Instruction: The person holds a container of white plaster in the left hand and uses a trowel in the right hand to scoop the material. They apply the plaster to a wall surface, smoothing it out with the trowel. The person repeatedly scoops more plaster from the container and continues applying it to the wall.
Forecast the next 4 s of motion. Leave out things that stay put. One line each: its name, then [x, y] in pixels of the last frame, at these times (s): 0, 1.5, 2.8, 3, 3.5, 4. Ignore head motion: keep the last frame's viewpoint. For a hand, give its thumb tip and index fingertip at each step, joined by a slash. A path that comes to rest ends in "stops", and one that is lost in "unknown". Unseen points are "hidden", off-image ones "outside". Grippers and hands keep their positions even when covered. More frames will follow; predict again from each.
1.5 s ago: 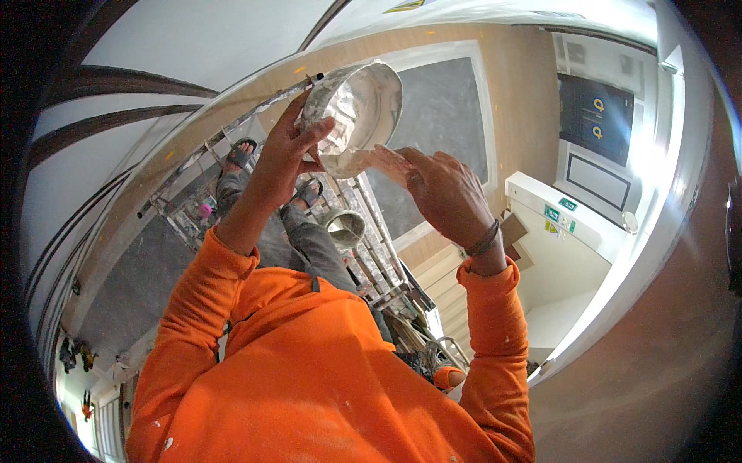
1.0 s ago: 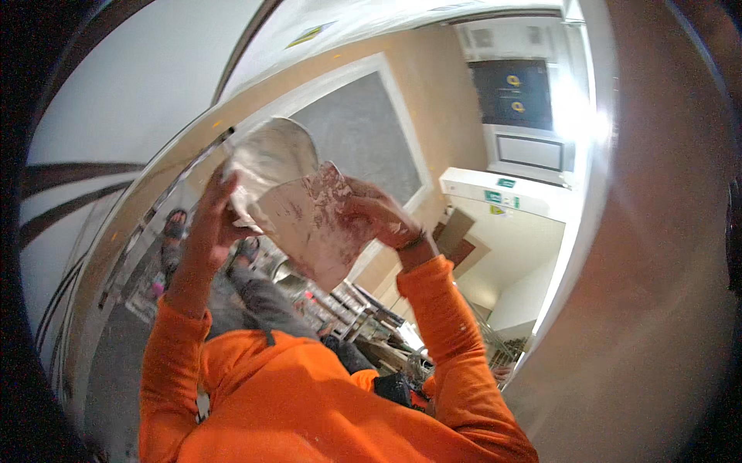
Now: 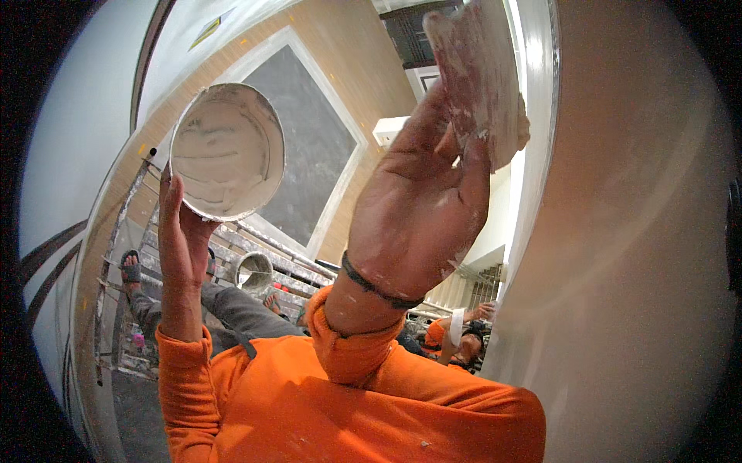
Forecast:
round plaster container: [227, 152] [324, 183] [308, 182] [311, 188] stops
flat plaster-covered trowel blade: [478, 81] [491, 164] [497, 185] [516, 201] [522, 127] [509, 135]
left hand: [173, 178]/[184, 157] [300, 190]/[289, 171] [283, 190]/[272, 174] [285, 195]/[274, 179] [283, 195]/[272, 177] [284, 202]/[270, 182]
right hand: [489, 136]/[499, 95] [486, 211]/[486, 173] [486, 227]/[487, 201] [493, 241]/[497, 214] [521, 174]/[519, 130] [509, 193]/[511, 163]

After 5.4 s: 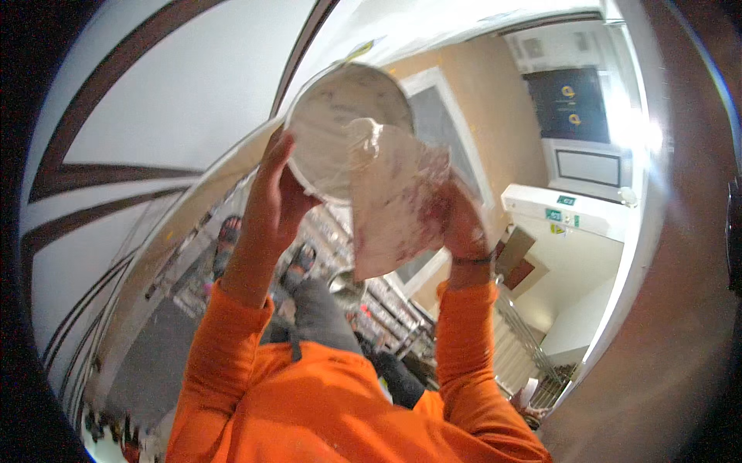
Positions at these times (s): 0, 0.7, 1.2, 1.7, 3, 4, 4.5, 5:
round plaster container: [345, 125] outside outside outside outside [364, 16] [374, 17] [387, 31]
flat plaster-covered trowel blade: [397, 197] outside outside outside [549, 19] outside [520, 18] [540, 95]
left hand: [281, 138]/[305, 127] outside outside outside outside outside/[325, 4] outside/[340, 5] [325, 10]/[349, 13]
right hand: [438, 180]/[418, 163] [565, 24]/outside [508, 65]/[544, 39] outside [509, 50]/[531, 32] outside [492, 69]/[518, 53] [531, 191]/[541, 152]

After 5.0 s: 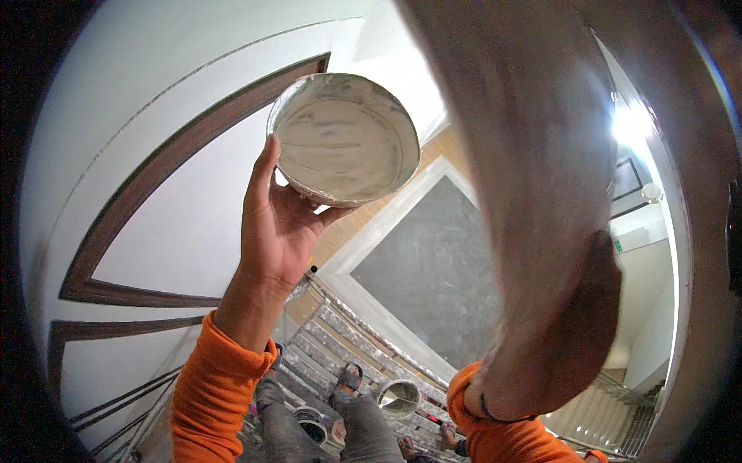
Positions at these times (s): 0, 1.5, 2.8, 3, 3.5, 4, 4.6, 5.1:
round plaster container: [343, 140] [284, 177] [351, 284] [358, 294] [351, 270] [394, 196] [431, 222] [454, 235]
flat plaster-covered trowel blade: [527, 150] [454, 45] [357, 297] [377, 339] [393, 306] [474, 197] [629, 291] [522, 177]
left hand: [263, 138]/[303, 130] [216, 193]/[258, 179] [346, 301]/[329, 269] [351, 317]/[337, 282] [308, 284]/[317, 274] [386, 233]/[387, 213] [387, 238]/[387, 212] [409, 243]/[428, 221]
right hand: [554, 284]/[554, 226] [441, 100]/[455, 65] [369, 305]/[375, 293] [366, 313]/[361, 302] [425, 282]/[406, 272] [560, 230]/[539, 202] [644, 297]/[614, 226] [581, 219]/[546, 193]

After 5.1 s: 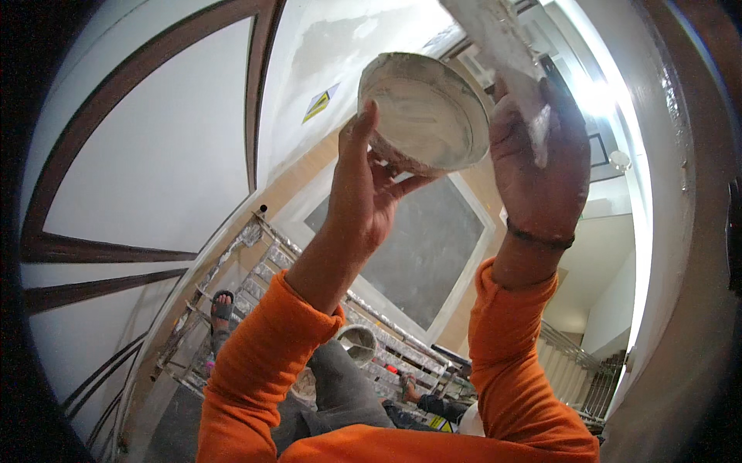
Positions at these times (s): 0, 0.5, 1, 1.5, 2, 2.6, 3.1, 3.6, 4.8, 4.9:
round plaster container: [423, 115] [391, 136] [354, 107] [314, 115] [312, 124] [312, 138] [311, 146] [282, 150] [334, 163] [331, 163]
flat plaster-covered trowel blade: [504, 52] [547, 128] [491, 104] [492, 148] [416, 80] outside [527, 37] outside [587, 24] [606, 50]
left hand: [371, 106]/[391, 109] [337, 103]/[366, 103] [280, 100]/[320, 105] [243, 105]/[279, 109] [244, 118]/[278, 115] [243, 144]/[280, 137] [250, 147]/[283, 144] [218, 163]/[252, 156] [277, 173]/[303, 167] [274, 171]/[301, 166]
right hand: [572, 100]/[531, 73] [558, 95]/[518, 55] [487, 130]/[516, 102] [481, 143]/[503, 117] [484, 122]/[481, 107] outside [574, 92]/[553, 52] outside [586, 55]/[577, 33] [625, 88]/[600, 51]

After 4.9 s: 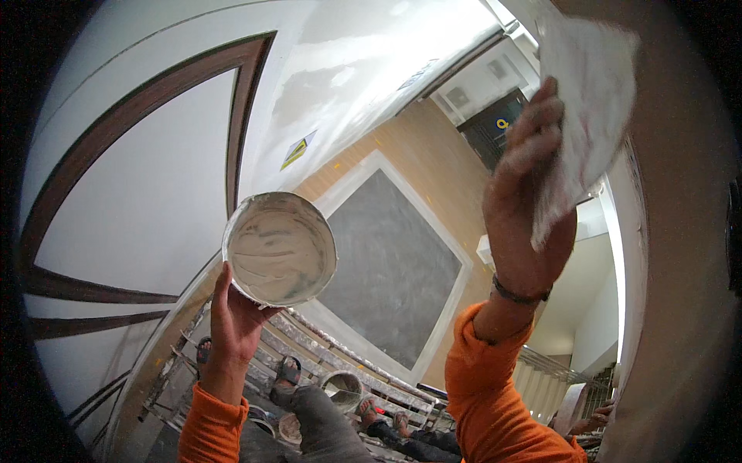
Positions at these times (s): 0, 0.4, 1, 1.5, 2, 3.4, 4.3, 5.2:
round plaster container: [279, 249] [281, 262] [249, 297] [263, 311] [260, 321] [248, 320] [248, 323] [249, 328]
flat plaster-covered trowel blade: [583, 116] [547, 175] [599, 99] [543, 122] [671, 231] [613, 156] [575, 281] [606, 196]
left hand: [223, 264]/[252, 250] [226, 276]/[256, 261] [197, 313]/[219, 301] [199, 334]/[218, 321] [209, 336]/[229, 324] [199, 340]/[215, 328] [197, 333]/[219, 323] [201, 335]/[221, 330]
right hand: [604, 164]/[576, 118] [557, 250]/[551, 211] [650, 145]/[637, 74] [550, 165]/[540, 119] [642, 264]/[644, 217] [601, 177]/[583, 134] [573, 346]/[589, 301] [601, 219]/[604, 187]

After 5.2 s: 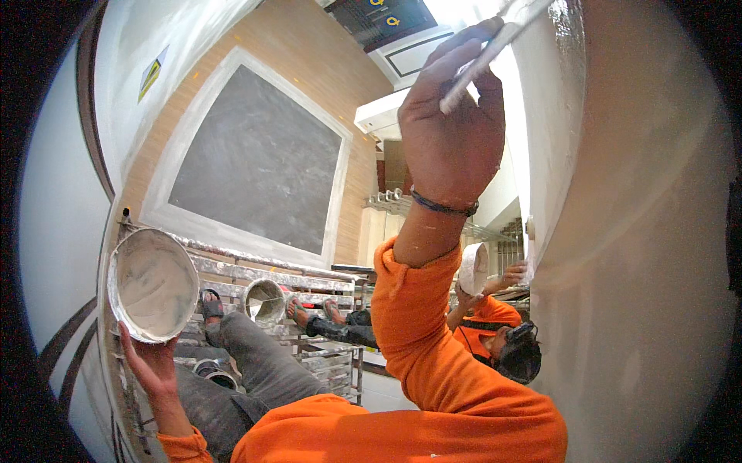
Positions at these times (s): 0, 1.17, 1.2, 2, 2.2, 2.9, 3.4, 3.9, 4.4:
round plaster container: [153, 286] [156, 284] [157, 285] [125, 294] [113, 306] [137, 314] [151, 307] [135, 335] [116, 352]
flat plaster-covered trowel blade: [496, 49] [449, 78] [448, 71] outside hidden outside [569, 147] hidden hidden
left hand: [121, 325]/[134, 306] [124, 323]/[136, 305] [124, 323]/[136, 305] [101, 343]/[111, 319] [97, 362]/[104, 334] [120, 367]/[125, 342] [133, 361]/[138, 334] [128, 393]/[129, 362] [118, 409]/[115, 378]
right hand: [490, 71]/[494, 39] [467, 162]/[471, 116] [468, 155]/[470, 107] outside unknown

